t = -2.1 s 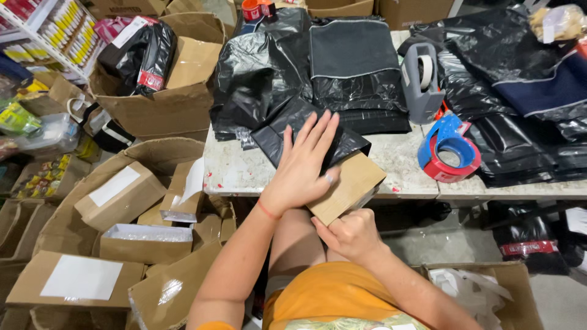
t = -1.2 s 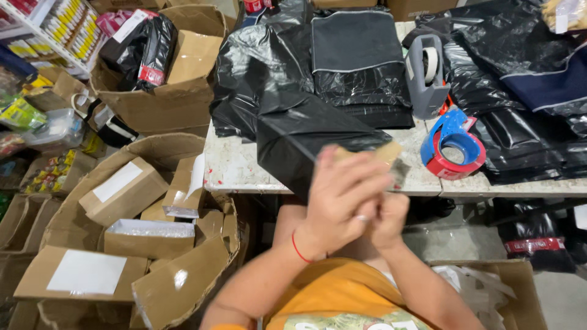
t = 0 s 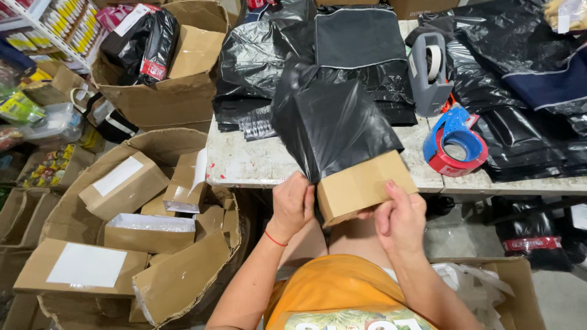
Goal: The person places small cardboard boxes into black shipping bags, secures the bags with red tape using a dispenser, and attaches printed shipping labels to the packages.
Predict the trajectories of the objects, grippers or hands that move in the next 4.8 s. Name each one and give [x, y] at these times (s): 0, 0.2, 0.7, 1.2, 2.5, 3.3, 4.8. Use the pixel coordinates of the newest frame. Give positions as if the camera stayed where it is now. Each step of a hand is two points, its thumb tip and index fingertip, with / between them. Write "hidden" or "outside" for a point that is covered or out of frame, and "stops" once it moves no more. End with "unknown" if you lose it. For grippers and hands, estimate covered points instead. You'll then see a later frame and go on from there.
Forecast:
small cardboard box: [362, 185] [374, 182] [378, 180] [380, 181] [365, 163] hidden hidden
black shipping bag: [335, 124] [347, 116] [355, 110] [355, 114] [331, 116] [305, 131] [346, 121]
left hand: [309, 184]/[306, 186] [310, 181]/[306, 183] [319, 189]/[311, 185] [316, 184]/[316, 179] [303, 194]/[305, 192] [338, 167]/[339, 117] [341, 189]/[310, 154]
right hand: [393, 184]/[376, 193] [418, 179]/[400, 183] [412, 176]/[397, 182] [421, 171]/[410, 184] [380, 151]/[372, 171] [296, 184]/[295, 163] [383, 145]/[374, 139]

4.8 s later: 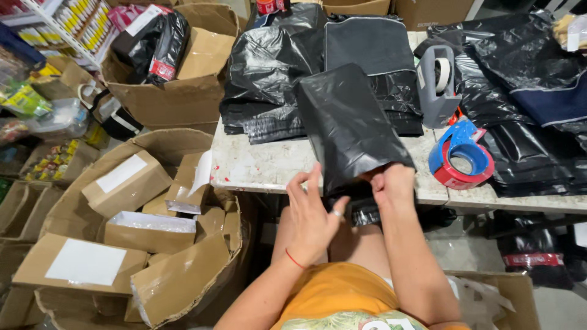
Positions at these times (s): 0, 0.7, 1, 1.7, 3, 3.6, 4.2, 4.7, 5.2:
black shipping bag: [353, 128] [375, 128] [364, 121] [344, 124] [334, 125] [339, 122] [338, 125] [336, 125] [333, 121]
left hand: [346, 197]/[316, 161] [318, 210]/[321, 172] [309, 209]/[307, 172] [295, 200]/[293, 168] [304, 217]/[286, 183] [305, 205]/[327, 180] [306, 200]/[321, 190] [293, 197]/[311, 188] [291, 192]/[300, 182]
right hand: [388, 154]/[380, 147] [401, 152]/[391, 147] [382, 147]/[371, 142] [367, 144]/[357, 133] [319, 197]/[320, 195] [318, 215]/[314, 210] [389, 171]/[390, 159] [412, 185]/[416, 183] [549, 215]/[557, 210]

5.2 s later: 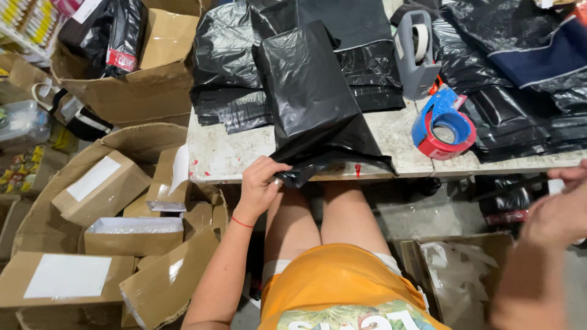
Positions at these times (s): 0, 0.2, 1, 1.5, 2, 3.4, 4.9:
black shipping bag: [314, 99] [313, 99] [316, 99] [311, 89] [304, 87] [331, 101] [293, 147]
blue dispenser with red tape: [444, 126] [444, 126] [444, 126] [444, 126] [444, 126] [442, 128] [302, 105]
left hand: [277, 180]/[285, 169] [283, 181]/[279, 175] [289, 183]/[279, 181] [263, 137]/[270, 141] [272, 121]/[278, 133] [286, 120]/[276, 117] [280, 123]/[265, 100]
right hand: [535, 174]/[543, 168] [498, 221]/[506, 210] [391, 167]/[392, 164] [379, 117]/[370, 111] [357, 91]/[365, 61] [427, 140]/[445, 110] [293, 95]/[290, 66]

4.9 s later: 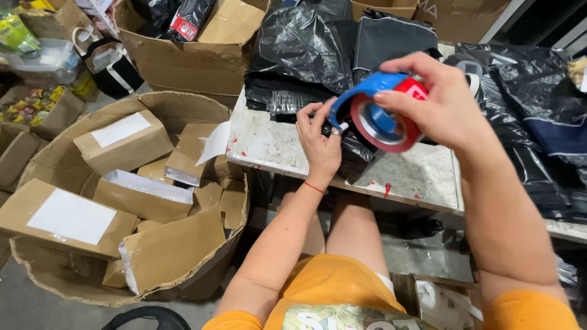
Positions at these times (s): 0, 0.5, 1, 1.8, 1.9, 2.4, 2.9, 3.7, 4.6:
black shipping bag: [358, 147] [392, 111] [361, 84] [346, 77] [344, 67] [326, 66] [347, 84] [370, 106] [400, 109]
blue dispenser with red tape: [383, 110] [458, 212] [381, 153] [358, 118] [348, 105] [377, 136] [454, 139] [467, 166] [467, 166]
printed shipping label: [216, 142] [216, 142] [216, 142] [216, 142] [216, 142] [216, 142] [216, 142] [213, 140] [218, 130]
small wrinkled black bag: [292, 103] [292, 103] [292, 103] [292, 103] [292, 103] [292, 103] [292, 103] [292, 103] [320, 109]
left hand: [337, 124]/[333, 99] [335, 126]/[347, 104] [290, 84]/[294, 79] [274, 100]/[268, 96] [281, 110]/[255, 93] [328, 125]/[323, 87] [355, 170]/[351, 145] [207, 147]/[195, 152] [314, 140]/[318, 96]
right hand: [380, 98]/[382, 73] [479, 238]/[487, 203] [392, 170]/[405, 141] [372, 136]/[379, 106] [358, 116]/[364, 86] [380, 139]/[375, 110] [441, 152]/[454, 127] [372, 161]/[390, 138] [391, 174]/[413, 158]

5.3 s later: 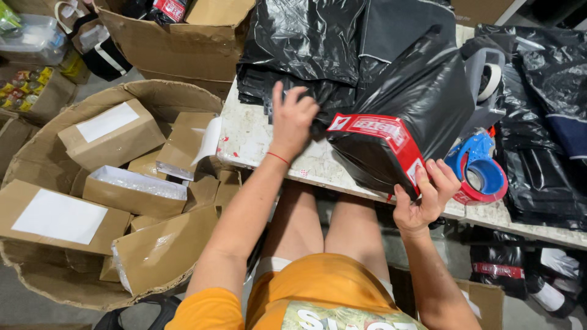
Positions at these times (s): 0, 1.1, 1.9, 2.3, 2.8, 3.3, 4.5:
black shipping bag: [404, 115] [420, 117] [411, 143] stops
printed shipping label: [209, 139] [209, 139] [205, 140] [185, 119] [335, 153] [381, 208] [372, 178]
small wrinkled black bag: [316, 112] [303, 109] stops
left hand: [312, 113]/[314, 110] [350, 113]/[351, 110] [191, 162]/[203, 163] [195, 135]/[200, 131] [306, 174]/[307, 161] [362, 213]/[351, 158] [368, 220]/[378, 210]
right hand: [397, 184]/[418, 170] [366, 197]/[391, 184] [294, 319]/[281, 309] outside [393, 203]/[400, 189] [394, 189]/[396, 184] [386, 202]/[389, 192]

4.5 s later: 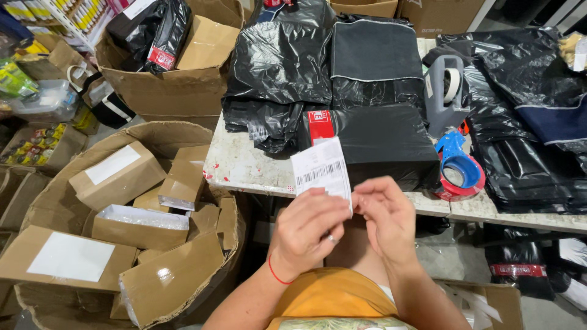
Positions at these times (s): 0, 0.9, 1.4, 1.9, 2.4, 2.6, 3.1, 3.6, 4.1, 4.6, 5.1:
printed shipping label: [321, 174] [299, 188] [309, 183] [316, 180] [333, 171] [346, 148] [353, 129] stops
white label backing paper: hidden hidden hidden hidden [386, 187] [401, 172] [390, 150] [422, 136] [458, 119] [414, 71] [508, 93]
left hand: [340, 217]/[343, 206] [341, 213]/[335, 203] [337, 213]/[334, 205] [322, 206]/[320, 203] [267, 161]/[273, 158] [316, 139]/[307, 128] [336, 129]/[334, 116] [367, 188]/[352, 125] [382, 186]/[396, 134] [385, 190]/[400, 136] [387, 178]/[395, 129]
right hand: [364, 201]/[364, 191] [346, 200]/[346, 192] [349, 208]/[351, 194] [344, 210]/[352, 200] [411, 179]/[405, 169] [435, 160]/[428, 161] [429, 144]/[421, 143] [474, 125]/[467, 123] [510, 112]/[515, 109] [455, 71]/[460, 72] [545, 94]/[549, 93]

